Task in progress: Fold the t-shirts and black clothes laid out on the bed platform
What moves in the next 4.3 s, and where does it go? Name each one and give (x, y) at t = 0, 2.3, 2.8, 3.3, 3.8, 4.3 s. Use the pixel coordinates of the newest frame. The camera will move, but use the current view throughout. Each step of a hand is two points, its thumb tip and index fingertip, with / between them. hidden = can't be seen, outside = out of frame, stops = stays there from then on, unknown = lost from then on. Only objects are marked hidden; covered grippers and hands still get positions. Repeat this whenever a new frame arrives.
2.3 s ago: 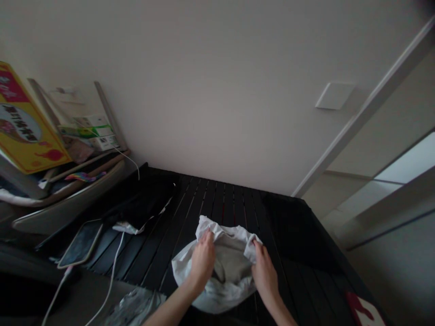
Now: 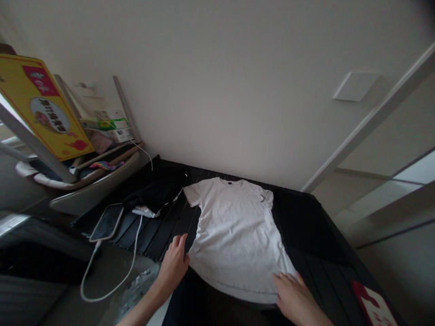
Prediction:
white t-shirt: (235, 235) (241, 222) (231, 225) (234, 238) (231, 239) (227, 239)
left hand: (183, 254)/(188, 235) (232, 210)/(231, 196) (223, 203)/(220, 190) (225, 204)/(223, 192) (222, 235)/(228, 219) (197, 284)/(222, 270)
right hand: (284, 292)/(268, 279) (262, 209)/(273, 205) (222, 199)/(222, 191) (257, 243)/(255, 235) (234, 303)/(227, 281) (258, 293)/(238, 268)

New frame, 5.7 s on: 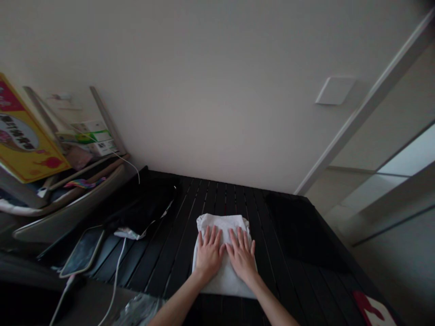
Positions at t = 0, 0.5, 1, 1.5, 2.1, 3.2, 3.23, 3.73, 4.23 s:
white t-shirt: (224, 256) (226, 256) (290, 251) (314, 227) (300, 230) stops
black t-shirt with small white logo: (143, 206) (143, 206) (143, 206) (143, 206) (143, 206) (177, 227) (177, 227) (177, 228) (187, 226)
crumpled black garment: hidden hidden hidden hidden hidden (143, 237) (143, 237) (128, 237) (109, 236)
left hand: (222, 244)/(221, 229) (207, 239)/(199, 222) (275, 234)/(273, 216) (276, 225)/(270, 206) (177, 218)/(178, 206) (192, 225)/(188, 224) (189, 225)/(185, 220) (152, 203)/(154, 203) (165, 199)/(170, 196)
right hand: (229, 244)/(232, 230) (248, 245)/(246, 234) (292, 229)/(285, 218) (292, 228)/(296, 216) (240, 251)/(244, 235) (240, 254)/(244, 238) (240, 253)/(244, 238) (192, 246)/(202, 228) (180, 244)/(181, 234)

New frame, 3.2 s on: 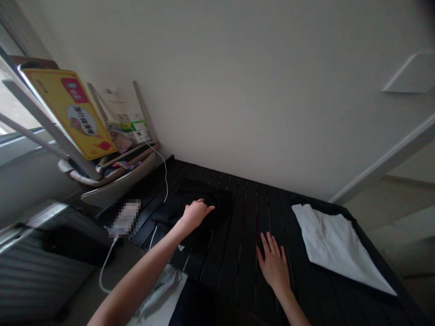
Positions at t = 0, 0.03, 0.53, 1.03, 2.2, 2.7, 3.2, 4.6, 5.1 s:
black t-shirt with small white logo: (198, 213) (198, 213) (199, 214) (209, 214) (233, 240) (235, 261) (229, 260) (245, 264) (238, 267)
crumpled black garment: (170, 216) (170, 216) (159, 213) (150, 209) (163, 206) stops
left hand: (213, 213)/(209, 212) (210, 213)/(206, 208) (179, 187)/(181, 187) (194, 184)/(198, 183) (231, 238)/(228, 219) (220, 235)/(222, 239) unknown
right hand: (258, 250)/(263, 236) (258, 250)/(263, 236) (211, 233)/(221, 218) (201, 228)/(202, 220) (251, 258)/(245, 248) (259, 269)/(262, 264) (250, 259)/(254, 248) unknown

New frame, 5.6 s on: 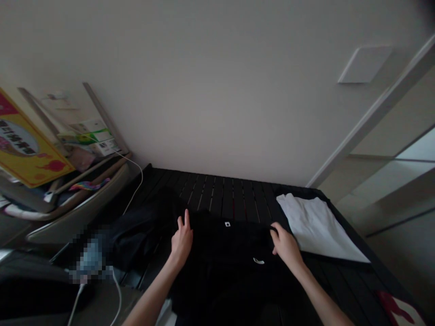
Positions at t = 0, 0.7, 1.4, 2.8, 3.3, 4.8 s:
black t-shirt with small white logo: (230, 270) (228, 226) (231, 229) (232, 230) (231, 249) (223, 255)
left hand: (190, 230)/(187, 212) (215, 188)/(214, 178) (215, 205)/(209, 194) (215, 228)/(219, 224) (167, 304)/(184, 290) (180, 221)/(179, 210)
right hand: (272, 231)/(268, 229) (247, 193)/(250, 183) (252, 201)/(253, 191) (258, 232)/(256, 221) (312, 316)/(286, 294) (273, 318)/(253, 295)

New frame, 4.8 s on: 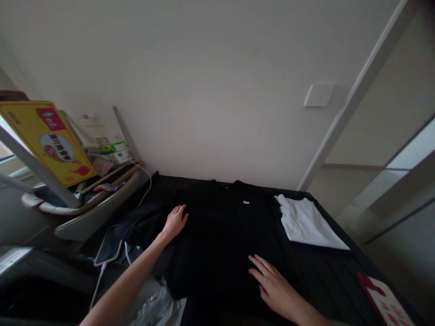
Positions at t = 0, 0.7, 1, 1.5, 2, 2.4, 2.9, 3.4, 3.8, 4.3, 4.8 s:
black t-shirt with small white logo: (223, 240) (225, 231) (228, 229) (243, 230) (242, 230) (241, 231) (243, 241) (243, 243) (244, 244) (244, 243) (247, 247)
left hand: (186, 214)/(186, 206) (188, 200)/(186, 192) (200, 191)/(195, 181) (241, 212)/(244, 199) (226, 199)/(221, 191) (221, 217)/(220, 208) (198, 271)/(200, 265) unknown

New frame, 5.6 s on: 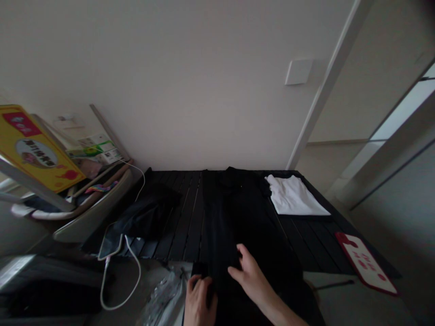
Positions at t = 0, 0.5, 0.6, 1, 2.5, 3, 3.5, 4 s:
black t-shirt with small white logo: (241, 231) (240, 227) (239, 226) (239, 221) (223, 215) (224, 224) (228, 235) (225, 236)
left hand: (205, 295)/(212, 281) (223, 268)/(226, 254) (224, 243)/(225, 231) (230, 229)/(227, 215) (222, 235)/(218, 216) (224, 235)/(220, 217) (223, 236)/(220, 219) (203, 266)/(218, 252)
right hand: (231, 270)/(228, 249) (249, 255)/(246, 244) (249, 244)/(247, 232) (257, 208)/(260, 199) (214, 185)/(216, 178) (243, 233)/(239, 226) (264, 301)/(243, 276) (272, 280)/(242, 260)

